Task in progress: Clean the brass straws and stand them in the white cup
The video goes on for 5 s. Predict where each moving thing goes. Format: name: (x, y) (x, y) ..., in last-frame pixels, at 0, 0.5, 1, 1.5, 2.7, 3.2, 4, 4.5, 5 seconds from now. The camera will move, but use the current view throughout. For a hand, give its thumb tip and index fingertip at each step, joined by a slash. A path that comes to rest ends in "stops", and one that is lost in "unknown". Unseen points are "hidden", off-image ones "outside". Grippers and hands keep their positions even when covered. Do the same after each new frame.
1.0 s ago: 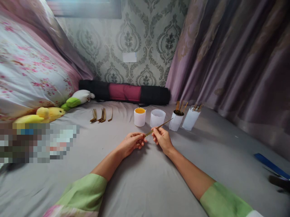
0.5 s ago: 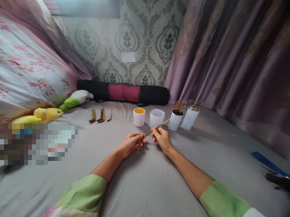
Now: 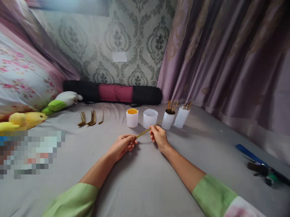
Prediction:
brass straw: (147, 131) (146, 131) (146, 132) (146, 132) (153, 130) (172, 122) (189, 105) (187, 99) (182, 99)
left hand: (137, 136)/(138, 137) (135, 137)/(136, 138) (135, 137)/(136, 138) (134, 136)/(135, 137) (128, 136)/(130, 134) stops
right hand: (151, 126)/(150, 128) (160, 123)/(156, 125) (162, 122)/(159, 125) (162, 123)/(159, 125) (169, 120)/(167, 124) (190, 111)/(187, 114) (210, 90)/(205, 95) (204, 85)/(198, 89) (191, 87)/(186, 90)

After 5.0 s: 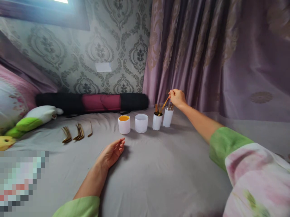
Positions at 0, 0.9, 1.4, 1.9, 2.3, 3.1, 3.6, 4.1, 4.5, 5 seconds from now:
brass straw: (166, 102) (161, 112) (160, 116) hidden hidden hidden hidden hidden hidden hidden
right hand: (171, 91)/(168, 94) (165, 101)/(163, 104) (163, 105)/(162, 108) unknown

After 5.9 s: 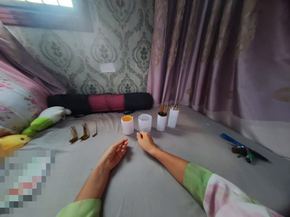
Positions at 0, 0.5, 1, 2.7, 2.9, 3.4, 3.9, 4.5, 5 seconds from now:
left hand: (125, 142)/(127, 140) (124, 140)/(126, 138) (120, 138)/(120, 136) (98, 134)/(97, 134) (94, 134)/(94, 133) (97, 133)/(98, 134) stops

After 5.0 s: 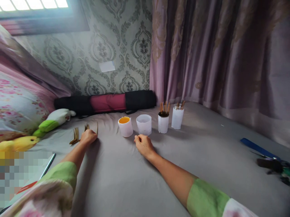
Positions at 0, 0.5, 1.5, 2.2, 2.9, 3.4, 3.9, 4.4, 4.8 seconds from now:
brass straw: (97, 130) (100, 130) (105, 132) (107, 132) (107, 123) (115, 119) (126, 119) (136, 123) (138, 128)
right hand: (136, 136)/(134, 142) (136, 137)/(134, 142) (135, 137)/(134, 142) (135, 137)/(134, 142) (134, 137)/(134, 142) (133, 136)/(133, 142) (133, 136)/(133, 140) (132, 138)/(131, 137) (131, 139)/(131, 137)

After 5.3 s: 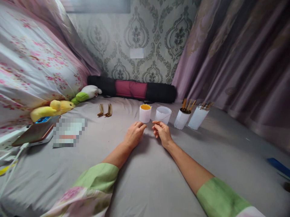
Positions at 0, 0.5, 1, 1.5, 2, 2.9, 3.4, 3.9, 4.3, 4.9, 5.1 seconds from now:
brass straw: (159, 122) (159, 122) (159, 123) (160, 122) (160, 123) (159, 123) (158, 124) (155, 124) (152, 125) stops
left hand: (144, 130)/(148, 128) (144, 129)/(148, 128) (144, 128)/(147, 128) (144, 129)/(146, 128) (144, 129)/(147, 127) (146, 128)/(147, 128) (144, 127)/(145, 127) (140, 126)/(141, 126) stops
right hand: (155, 125)/(153, 123) (155, 124)/(153, 123) (155, 123)/(153, 124) (156, 123)/(154, 123) (157, 122)/(155, 123) (156, 123)/(154, 124) (158, 122)/(156, 124) (162, 121)/(160, 123) (167, 119)/(163, 122) stops

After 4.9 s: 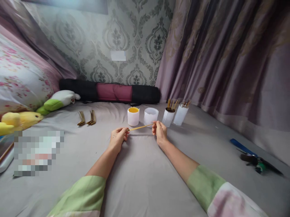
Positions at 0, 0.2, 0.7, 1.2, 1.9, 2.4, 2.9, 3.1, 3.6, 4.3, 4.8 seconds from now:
brass straw: (142, 127) (141, 127) (141, 127) (152, 127) (173, 118) (182, 111) (187, 99) (185, 98) (180, 98) (175, 103) (173, 106)
left hand: (128, 129)/(129, 129) (128, 129)/(129, 129) (128, 129)/(129, 129) (124, 126)/(126, 126) (120, 126)/(122, 126) stops
right hand: (157, 120)/(154, 123) (157, 120)/(154, 123) (157, 120)/(155, 123) (167, 118)/(165, 121) (192, 106)/(189, 110) (203, 96)/(199, 101) (204, 83)/(199, 89) (201, 81)/(196, 87) (192, 81)/(188, 86) (180, 88)/(178, 93) (177, 93)/(175, 95)

